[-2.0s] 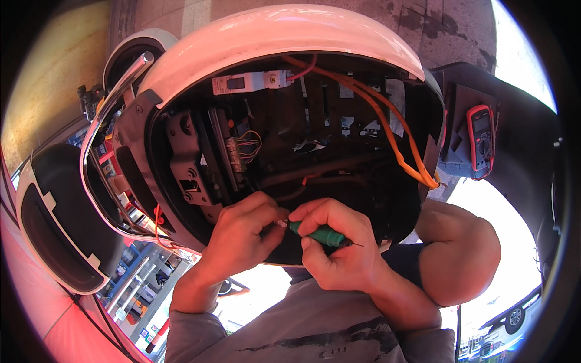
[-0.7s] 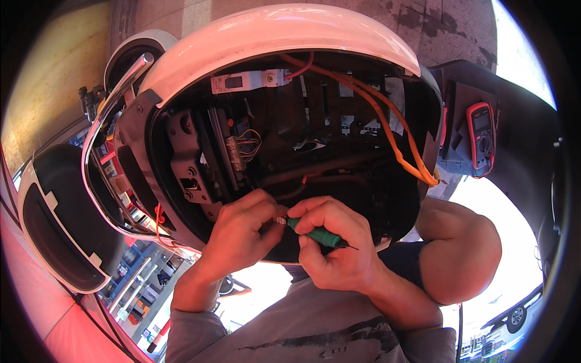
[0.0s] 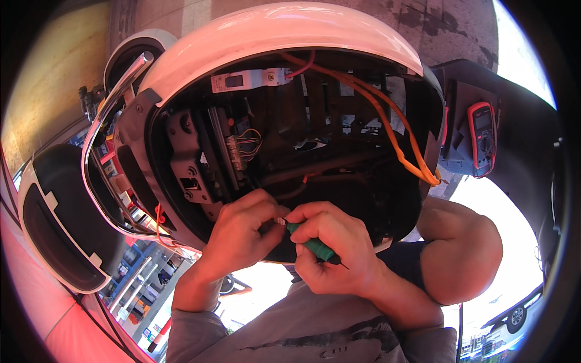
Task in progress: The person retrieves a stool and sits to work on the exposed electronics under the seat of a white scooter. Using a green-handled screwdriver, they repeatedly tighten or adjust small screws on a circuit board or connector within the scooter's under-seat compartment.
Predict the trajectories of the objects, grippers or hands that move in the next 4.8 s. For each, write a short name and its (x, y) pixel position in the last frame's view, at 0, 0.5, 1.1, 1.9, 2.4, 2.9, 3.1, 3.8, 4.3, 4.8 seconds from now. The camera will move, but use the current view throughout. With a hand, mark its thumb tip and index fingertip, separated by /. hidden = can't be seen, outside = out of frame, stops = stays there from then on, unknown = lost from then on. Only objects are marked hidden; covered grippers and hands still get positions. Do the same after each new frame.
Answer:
green-handled screwdriver: (316, 245) (319, 238) (322, 228) (316, 233) (319, 235) (321, 234) (322, 236) (321, 235) (316, 240) (325, 231)
right hand: (303, 246)/(302, 236) (305, 243)/(304, 229) (304, 236)/(306, 224) (301, 237)/(304, 222) (305, 237)/(307, 224) (307, 237)/(309, 225) (307, 239)/(308, 226) (307, 239)/(309, 225) (304, 241)/(304, 228) (309, 235)/(314, 222)

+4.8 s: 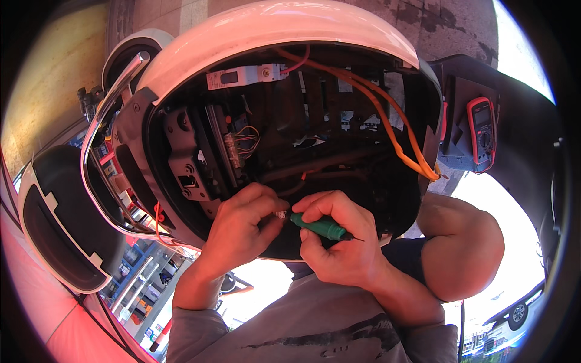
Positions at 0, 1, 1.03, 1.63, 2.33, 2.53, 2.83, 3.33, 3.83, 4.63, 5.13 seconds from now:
right hand: (307, 231)/(312, 218) (304, 235)/(303, 221) (303, 235)/(302, 221) (305, 232)/(306, 219) (301, 228)/(307, 213) (299, 229)/(303, 212) (296, 227)/(299, 211) (294, 228)/(292, 214) stops

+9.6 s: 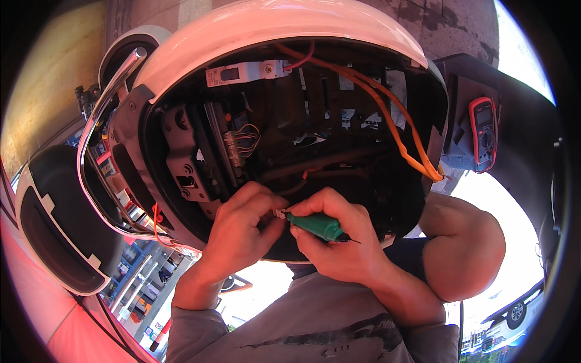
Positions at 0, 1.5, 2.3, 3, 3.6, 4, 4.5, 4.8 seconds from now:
green-handled screwdriver: (319, 226) (318, 227) (314, 227) (318, 225) (322, 224) (326, 222) (329, 216) (332, 212)
small white wire connector: (280, 214) (281, 216) (284, 216) (285, 216) (288, 214) (286, 213) (290, 213) (292, 211)

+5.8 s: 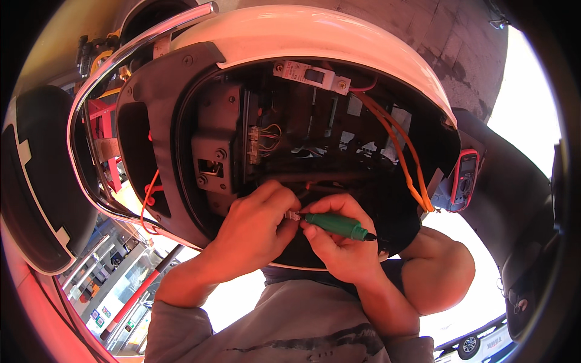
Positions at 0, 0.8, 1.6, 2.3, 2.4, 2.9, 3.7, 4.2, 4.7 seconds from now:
green-handled screwdriver: (338, 225) (326, 236) (330, 234) (366, 219) (378, 210) (359, 220) (341, 222) (334, 237) (334, 238)
right hand: (305, 230)/(312, 211) (301, 236)/(310, 216) (304, 233)/(314, 217) (346, 262)/(347, 180) (373, 230)/(353, 189) (333, 225)/(334, 213) (313, 227)/(322, 212) (307, 235)/(317, 222) (306, 236)/(316, 223)

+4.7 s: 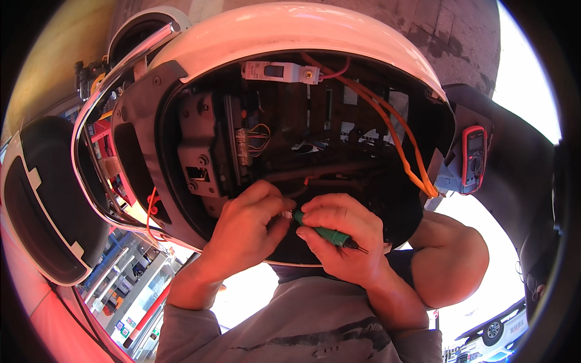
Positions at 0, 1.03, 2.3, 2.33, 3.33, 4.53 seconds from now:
green-handled screwdriver: (328, 232) (320, 243) (331, 231) (331, 231) (327, 220) (331, 152)
small white wire connector: (287, 214) (286, 214) (288, 215) (288, 215) (286, 212) (295, 177)
left hand: (284, 219)/(290, 206) (284, 219)/(290, 204) (284, 222)/(291, 207) (284, 222)/(291, 207) (283, 219)/(289, 204) (274, 175)/(278, 173)
right hand: (300, 232)/(307, 219) (298, 240)/(303, 228) (305, 231)/(313, 217) (305, 231)/(312, 217) (305, 228)/(311, 207) (297, 178)/(304, 165)

